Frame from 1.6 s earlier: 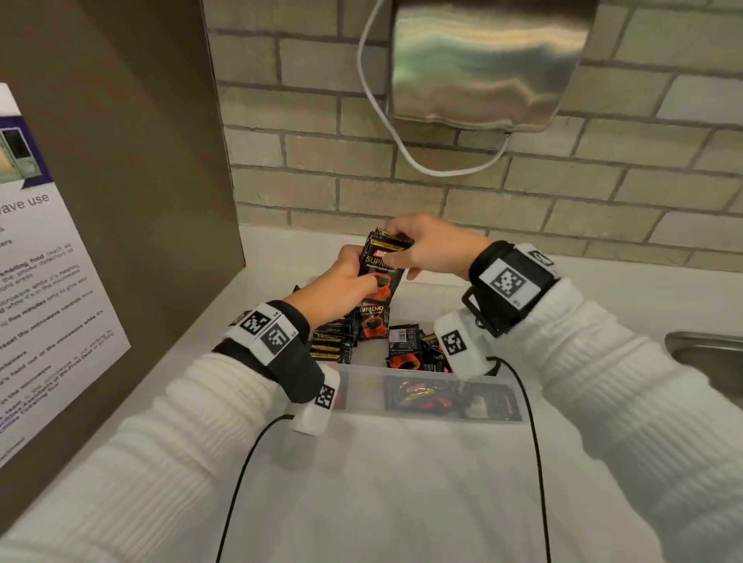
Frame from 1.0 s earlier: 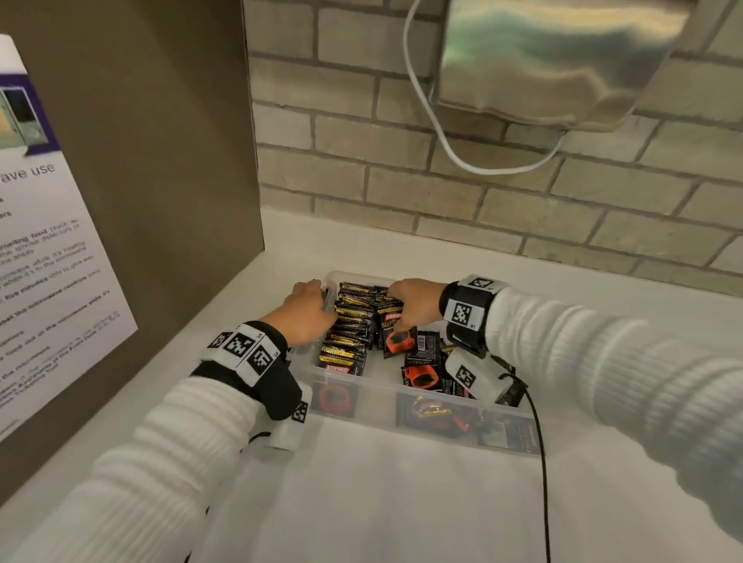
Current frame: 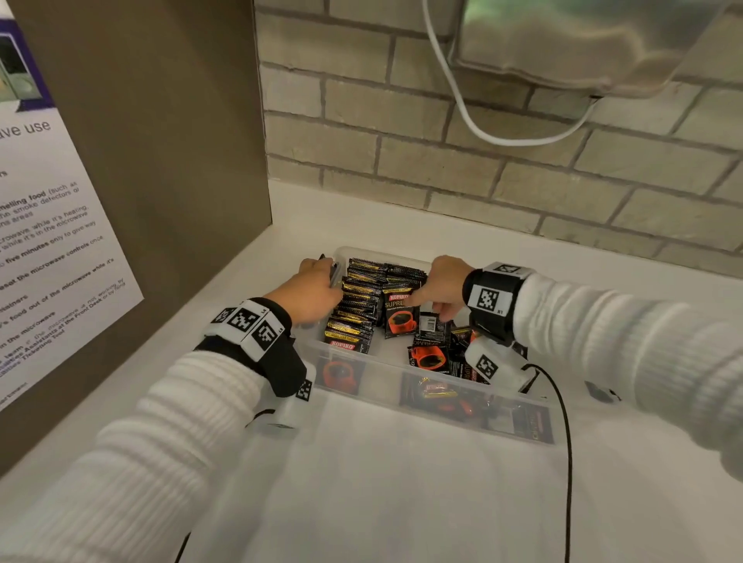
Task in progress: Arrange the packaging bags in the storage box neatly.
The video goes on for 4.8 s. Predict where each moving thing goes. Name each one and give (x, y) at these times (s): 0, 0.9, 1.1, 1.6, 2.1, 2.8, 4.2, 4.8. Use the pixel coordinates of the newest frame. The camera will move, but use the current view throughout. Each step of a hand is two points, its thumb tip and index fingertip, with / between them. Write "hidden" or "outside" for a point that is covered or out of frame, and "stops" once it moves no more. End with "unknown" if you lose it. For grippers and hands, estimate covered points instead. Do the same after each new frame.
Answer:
bunch of black coffee sachets: (401, 311) (400, 329) stops
bunch of black coffee sachets: (439, 351) (439, 351) (439, 351) (462, 369) (512, 299) (432, 305) (448, 288) (433, 297)
left hand: (341, 285)/(337, 269) (339, 288)/(336, 273) (340, 288)/(336, 272) (340, 286)/(337, 274) (343, 284)/(331, 267) (409, 284)/(417, 265) (402, 284)/(412, 268) (402, 283)/(411, 290)
right hand: (403, 305)/(427, 295) (442, 312)/(443, 305) (463, 338)/(432, 309) (463, 382)/(443, 372) (503, 296)/(499, 281) (437, 303)/(458, 272) (490, 270)/(485, 271) (456, 291)/(454, 269)

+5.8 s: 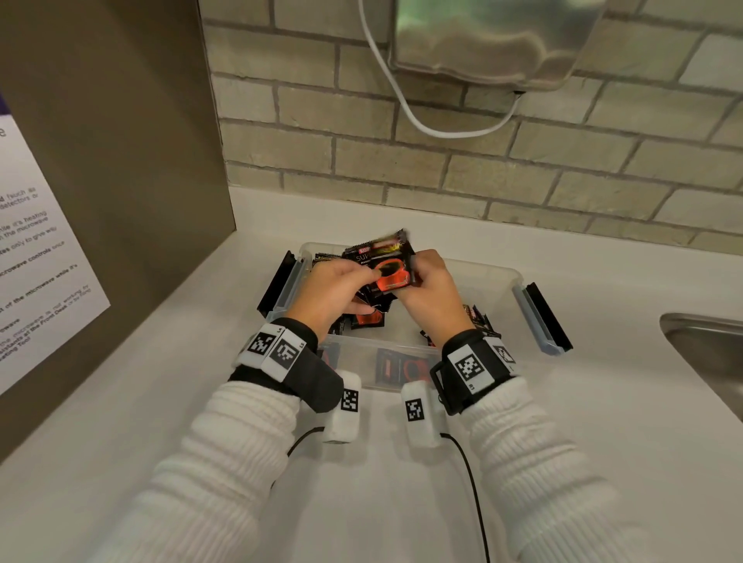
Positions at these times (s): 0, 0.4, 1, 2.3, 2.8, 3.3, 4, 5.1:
left hand: (377, 270)/(381, 273) (379, 270)/(380, 273) (374, 290)/(378, 281) (392, 270)/(383, 252) (341, 249)/(319, 206) (358, 253)/(342, 233) (374, 246)/(361, 233) (386, 235)/(417, 259)
right hand: (382, 275)/(383, 270) (390, 260)/(391, 262) (404, 264)/(393, 254) (389, 263)/(377, 258) (394, 276)/(420, 222) (390, 278)/(409, 239) (382, 281)/(387, 240) (365, 309)/(359, 223)

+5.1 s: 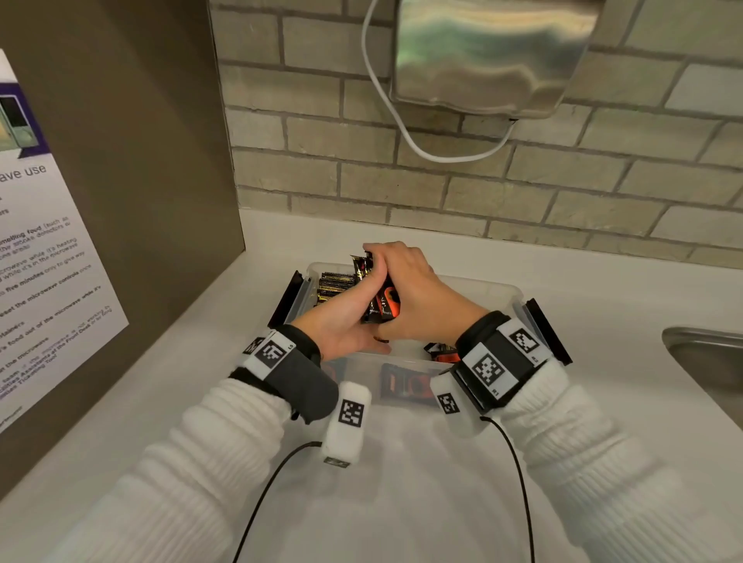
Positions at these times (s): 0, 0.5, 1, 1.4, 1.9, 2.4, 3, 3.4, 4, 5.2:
bunch of black coffee sachets: (378, 290) (375, 294) (375, 279) (384, 293) (373, 327) (368, 325) (366, 335) stops
bunch of black coffee sachets: hidden hidden hidden hidden hidden hidden (407, 378) (454, 341) (472, 338) (370, 291)
left hand: (389, 256)/(419, 277) (406, 272)/(416, 290) (372, 305)/(369, 275) (359, 289)/(356, 267) (313, 289)/(300, 289) (312, 292)/(299, 286) (312, 293)/(299, 286) (313, 294)/(302, 287) (311, 294)/(299, 285) (363, 271)/(369, 273)
right hand: (370, 326)/(364, 244) (366, 318)/(364, 257) (358, 295)/(412, 224) (386, 295)/(391, 282) (381, 303)/(385, 310) (363, 319)/(373, 316) (393, 320)/(399, 313) (462, 344)/(450, 302) (467, 323)/(461, 313) (416, 300)/(414, 291)

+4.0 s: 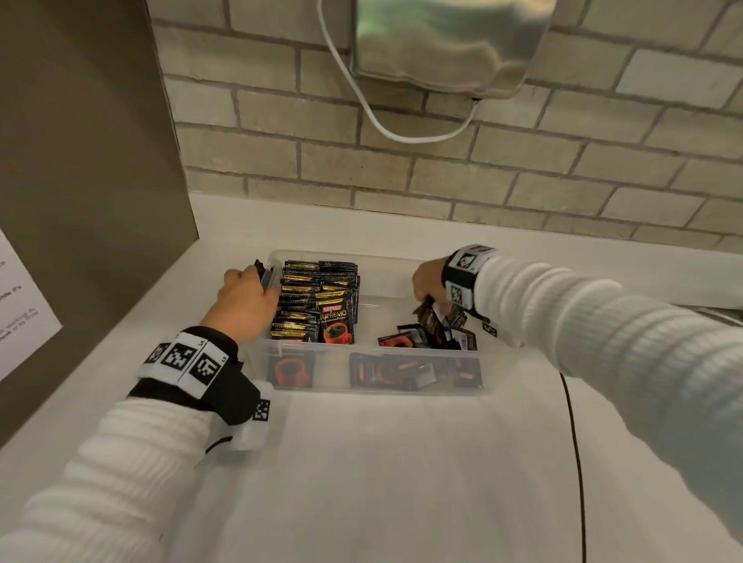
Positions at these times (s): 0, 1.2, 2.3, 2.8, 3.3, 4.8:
bunch of black coffee sachets: (441, 322) (338, 279) (346, 261) (359, 278) (317, 258) (353, 270)
left hand: (275, 284)/(260, 275) (330, 258)/(336, 260) (329, 244)/(342, 249) (354, 260)/(364, 267) (297, 238)/(302, 240) (360, 273)/(342, 269)
right hand: (436, 307)/(430, 296) (386, 286)/(383, 277) (382, 259)/(378, 263) (383, 268)/(378, 259) (386, 262)/(376, 257) (380, 245)/(362, 251)

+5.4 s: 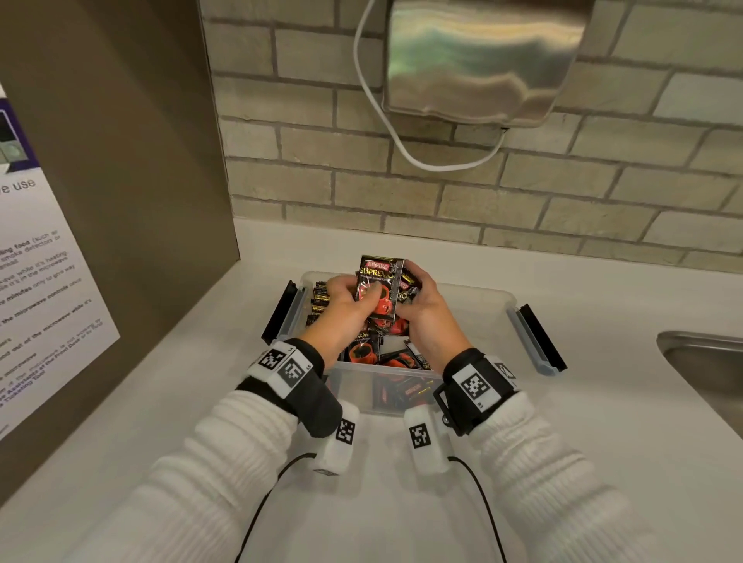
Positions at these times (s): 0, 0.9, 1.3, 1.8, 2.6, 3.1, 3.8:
bunch of black coffee sachets: (382, 290) (372, 301) (363, 296) (372, 301) (388, 295) (453, 290) (408, 324)
left hand: (382, 279)/(358, 275) (389, 308)/(404, 295) (383, 308)/(393, 289) (381, 313)/(396, 292) (391, 302)/(376, 271) (395, 345)/(380, 361) (355, 298)/(376, 294)
right hand: (384, 309)/(404, 264) (350, 345)/(374, 267) (359, 334)/(361, 268) (352, 344)/(371, 250) (388, 280)/(383, 255) (469, 277)/(461, 280) (413, 303)/(408, 309)

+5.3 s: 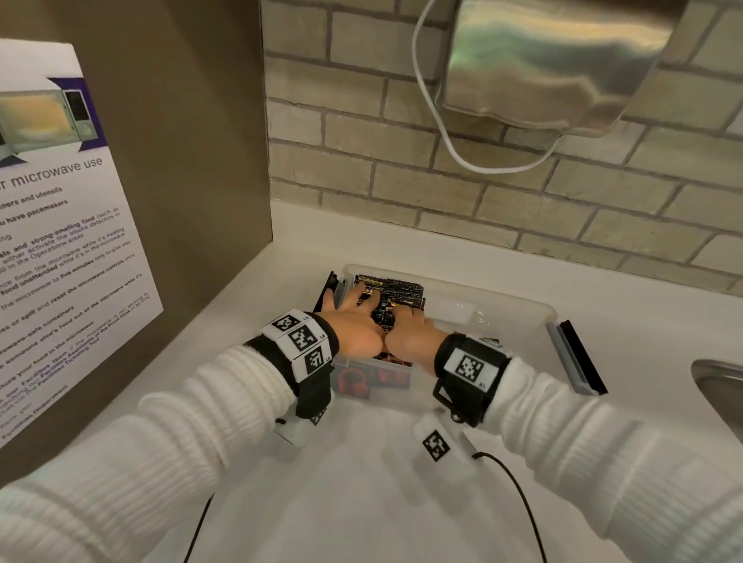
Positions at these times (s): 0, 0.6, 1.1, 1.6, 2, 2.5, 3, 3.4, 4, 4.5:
bunch of black coffee sachets: (476, 359) (476, 359) (476, 359) (480, 373) (472, 388) (477, 377) (519, 301) (459, 317) (428, 298) (460, 348)
right hand: (385, 333)/(395, 302) (419, 345)/(413, 336) (481, 328)/(471, 295) (500, 390)/(457, 355) (473, 400)/(466, 381) (485, 396)/(472, 390) (484, 297)/(471, 286) (481, 301)/(469, 296) (492, 314)/(482, 306) (461, 307)/(454, 319)

